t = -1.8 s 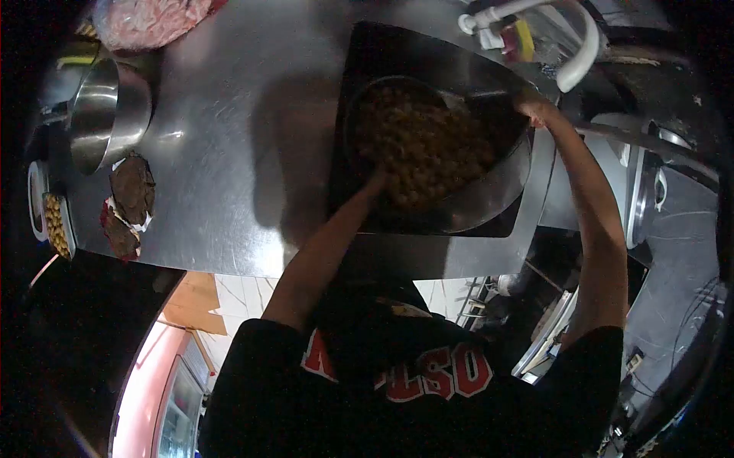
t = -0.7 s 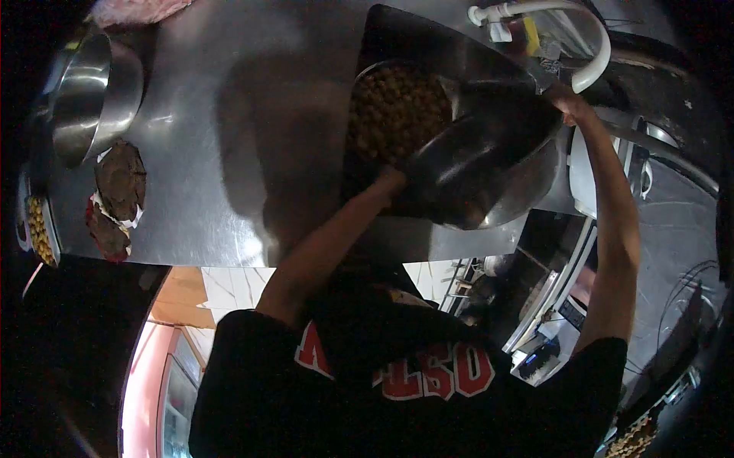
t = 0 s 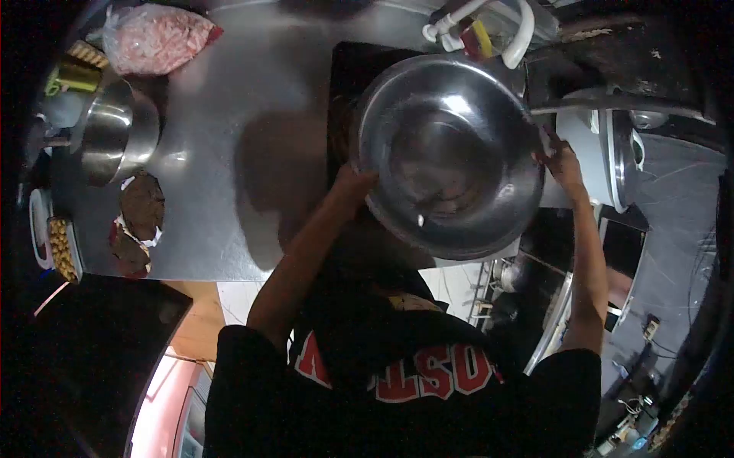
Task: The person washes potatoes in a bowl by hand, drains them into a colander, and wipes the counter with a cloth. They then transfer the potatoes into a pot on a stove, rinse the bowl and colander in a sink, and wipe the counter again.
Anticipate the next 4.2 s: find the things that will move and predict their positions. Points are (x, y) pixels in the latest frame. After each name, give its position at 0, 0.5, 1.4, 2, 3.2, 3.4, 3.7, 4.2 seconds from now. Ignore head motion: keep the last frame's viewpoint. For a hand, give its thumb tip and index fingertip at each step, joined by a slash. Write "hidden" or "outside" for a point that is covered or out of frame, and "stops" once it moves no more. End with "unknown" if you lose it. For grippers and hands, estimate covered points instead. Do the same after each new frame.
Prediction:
large steel basin: (447, 155) (417, 146) (437, 153) (454, 165) (424, 146) (433, 156) (445, 165) (423, 153)
white curved faucet spout: (516, 9) (492, 1) (528, 19) stops
left hand: (379, 170)/(377, 163) (366, 188)/(355, 175) (388, 201)/(374, 173) (400, 206)/(386, 183) (373, 203)/(354, 177) (371, 211)/(353, 181) (377, 211)/(363, 189) (356, 172)/(331, 133)
right hand: (537, 142)/(541, 122) (448, 38)/(444, 26) (428, 114)/(423, 94) (397, 130)/(405, 106) (383, 205)/(374, 178) (418, 139)/(419, 113) (367, 107)/(363, 79) (487, 158)/(480, 159)

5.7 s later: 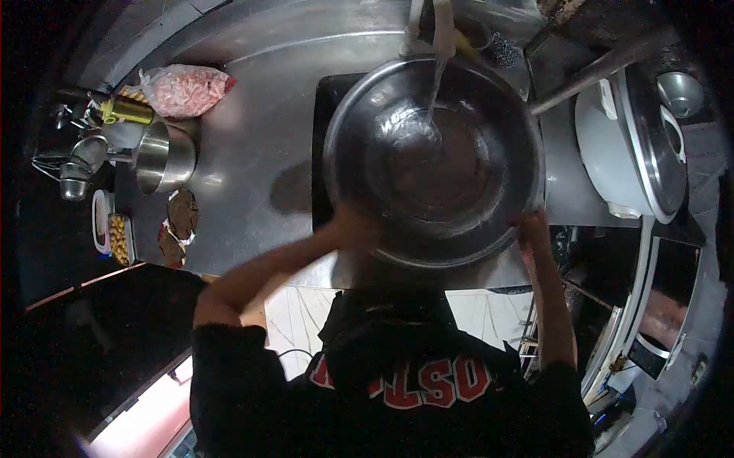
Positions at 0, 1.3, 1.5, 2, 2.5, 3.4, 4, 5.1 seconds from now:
large steel basin: (434, 160) (420, 148) (417, 144) (465, 137) (384, 175) (396, 142) (371, 127) (436, 111)
left hand: (391, 223)/(396, 204) (327, 159)/(310, 143) (307, 165)/(334, 158) (345, 183)/(350, 176) (354, 174)/(364, 175) (339, 179)/(340, 171) (319, 197)/(307, 174) (382, 98)/(388, 94)
right hand: (515, 204)/(516, 198) (497, 204)/(503, 186) (490, 201)/(494, 188) (534, 206)/(540, 198) (471, 206)/(469, 184) (480, 146)/(490, 137) (311, 186)/(310, 172) (495, 125)/(480, 115)

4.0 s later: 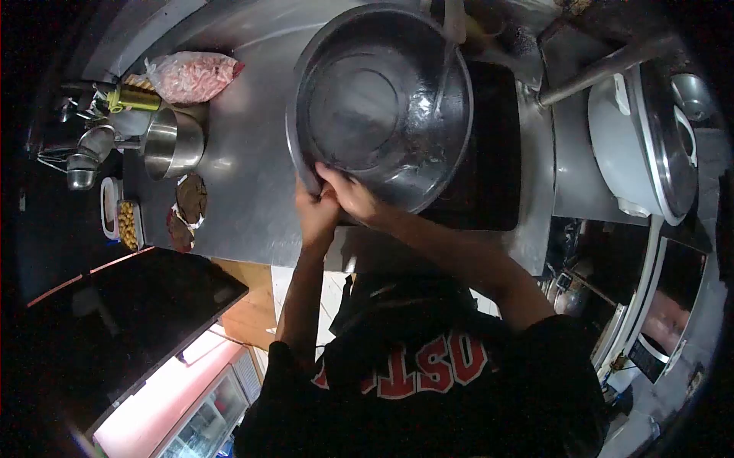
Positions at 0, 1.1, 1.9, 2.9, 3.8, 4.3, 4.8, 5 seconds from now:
large steel basin: (381, 112) (447, 98) (457, 136) (409, 160) (344, 215) (358, 203) (429, 202) (322, 284)
left hand: (328, 181)/(316, 158) (392, 84)/(398, 79) (424, 98)/(433, 102) (403, 125)/(398, 111) (196, 221)/(189, 215) (184, 217)/(175, 214) (152, 239)/(151, 247) (144, 231)/(150, 237)
right hand: (321, 171)/(319, 157) (506, 114)/(491, 103) (474, 66)/(480, 52) (471, 180)/(468, 156) (472, 323)/(458, 322) (446, 282)/(430, 262) (484, 321)/(511, 316) (333, 348)/(347, 346)

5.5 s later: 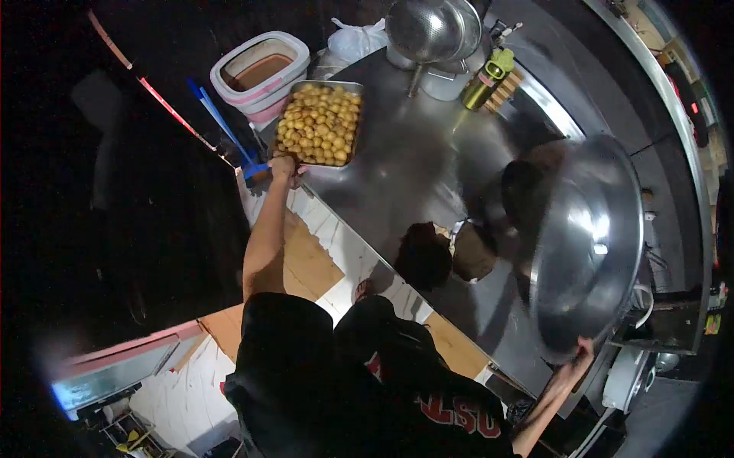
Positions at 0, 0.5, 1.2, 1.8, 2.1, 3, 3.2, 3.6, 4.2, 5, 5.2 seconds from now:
large steel basin: (583, 250) (407, 183) (392, 163) (394, 167) (385, 160) stops
small steel mixing bowl: (524, 200) (524, 200) (524, 200) (524, 200) (524, 200) (525, 203) (530, 206) (554, 232) (633, 339) (639, 372) (643, 373)
metal tray of potatoes: (319, 124) (337, 93) (348, 78) (361, 69) stops
brown cloth pad with white trim: (474, 251) (474, 251) (474, 251) (474, 251) (474, 251) (511, 307) (517, 306) stops
brown cloth pad with red trim: (424, 255) (424, 255) (424, 255) (424, 255) (424, 255) (475, 294) (481, 291) stops
left hand: (291, 149)/(286, 146) (314, 121)/(303, 122) (313, 111)/(315, 110) (330, 98)/(325, 110) (312, 118)/(313, 106) (511, 211)/(506, 209) (498, 208)/(495, 207) (515, 238)/(516, 229) (610, 338)/(634, 331) (615, 366)/(631, 355) (614, 361)/(629, 348)
right hand: (581, 337)/(583, 332) (482, 234)/(489, 225) (459, 194)/(459, 186) (460, 199)/(460, 193) (459, 185)/(449, 190) (481, 298)/(507, 286) (511, 296)/(522, 285) (513, 321)/(515, 309) (520, 412)/(524, 407) (622, 394)/(624, 382) (619, 389)/(621, 382)

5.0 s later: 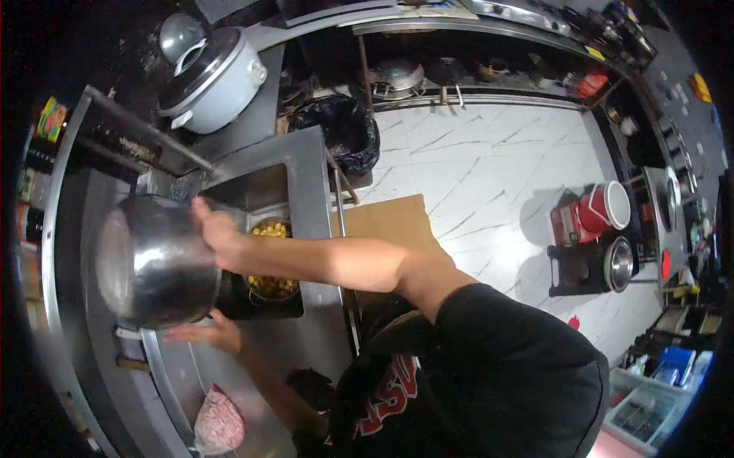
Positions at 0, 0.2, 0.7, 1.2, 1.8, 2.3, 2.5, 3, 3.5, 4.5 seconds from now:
small steel mixing bowl: (158, 261) (151, 251) (217, 270) (606, 224) (618, 259) (625, 249) hidden hidden hidden hidden
left hand: (207, 302)/(178, 315) (206, 297)/(178, 310) (206, 259)/(182, 263) (347, 238)/(335, 226) (425, 250)/(413, 244) (407, 273)/(401, 265) (363, 291)/(356, 282) (260, 324)/(249, 316) (230, 251)/(221, 254) (266, 248)/(258, 247)
right hand: (201, 196)/(193, 219) (204, 209)/(198, 232) (230, 206)/(232, 231) (584, 245)/(584, 239) (614, 266)/(617, 265) (587, 239)/(584, 226) (541, 214)/(537, 197) (390, 192)/(375, 181) (283, 171)/(270, 173) (271, 224)/(271, 222)

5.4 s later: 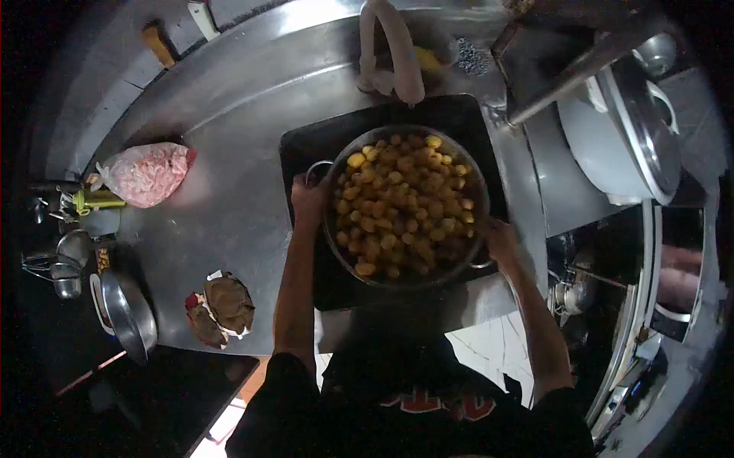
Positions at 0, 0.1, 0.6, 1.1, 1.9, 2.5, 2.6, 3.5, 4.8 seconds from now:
steel colander of potatoes: (406, 206) (418, 210) (402, 204) (399, 201) (400, 212) (390, 247) (391, 234) (399, 243) (503, 319)
left hand: (332, 174)/(318, 172) (327, 165)/(316, 160) (309, 142)/(307, 138) (309, 140)/(304, 131) (294, 155)/(285, 145) (298, 193)/(295, 190) (288, 179)/(287, 174) (344, 195)/(346, 190) (476, 240)/(480, 227)
right hand: (479, 224)/(478, 223) (498, 232)/(496, 231) (496, 240)/(496, 240) (494, 241)/(493, 246) (504, 258)/(504, 251) (481, 279)/(484, 272) (490, 274)/(491, 270) (481, 296)/(482, 293) (530, 394)/(529, 385)

